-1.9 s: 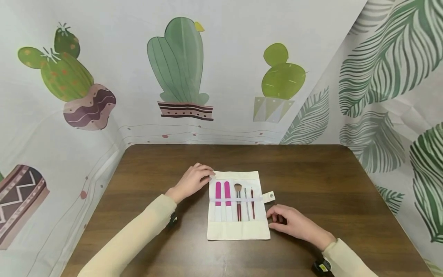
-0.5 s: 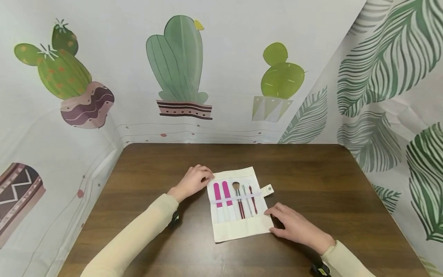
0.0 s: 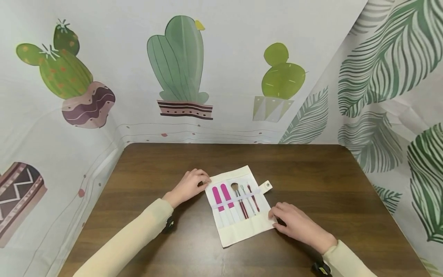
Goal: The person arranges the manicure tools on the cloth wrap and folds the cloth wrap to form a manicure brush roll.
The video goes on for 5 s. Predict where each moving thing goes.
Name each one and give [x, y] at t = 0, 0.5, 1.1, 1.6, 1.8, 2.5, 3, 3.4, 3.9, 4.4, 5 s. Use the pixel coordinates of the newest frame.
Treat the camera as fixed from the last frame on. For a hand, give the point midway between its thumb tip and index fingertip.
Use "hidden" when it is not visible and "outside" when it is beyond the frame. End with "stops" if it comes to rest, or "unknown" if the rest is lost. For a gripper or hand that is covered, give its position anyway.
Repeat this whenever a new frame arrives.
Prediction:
cream cloth brush roll with tools: [239, 205] [239, 204] [240, 203] [239, 198] [237, 197] [236, 197] [235, 196] [236, 196] [236, 191] [237, 188] [236, 187]
left hand: [210, 185] [207, 188] [204, 202] [206, 205] [206, 209] [207, 214] [208, 216] [207, 215] [206, 199] [212, 187] [214, 197]
right hand: [273, 223] [272, 224] [276, 209] [273, 196] [270, 192] [267, 187] [268, 210] [270, 219] [269, 207] [269, 193] [266, 190]

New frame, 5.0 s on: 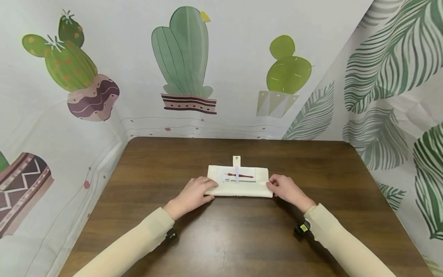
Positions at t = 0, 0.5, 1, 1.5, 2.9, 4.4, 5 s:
left hand: [217, 192] [216, 185] [214, 183] [213, 179] [218, 178] stops
right hand: [268, 185] [267, 190] [267, 189] [265, 180] [254, 169] [238, 167] [240, 172]

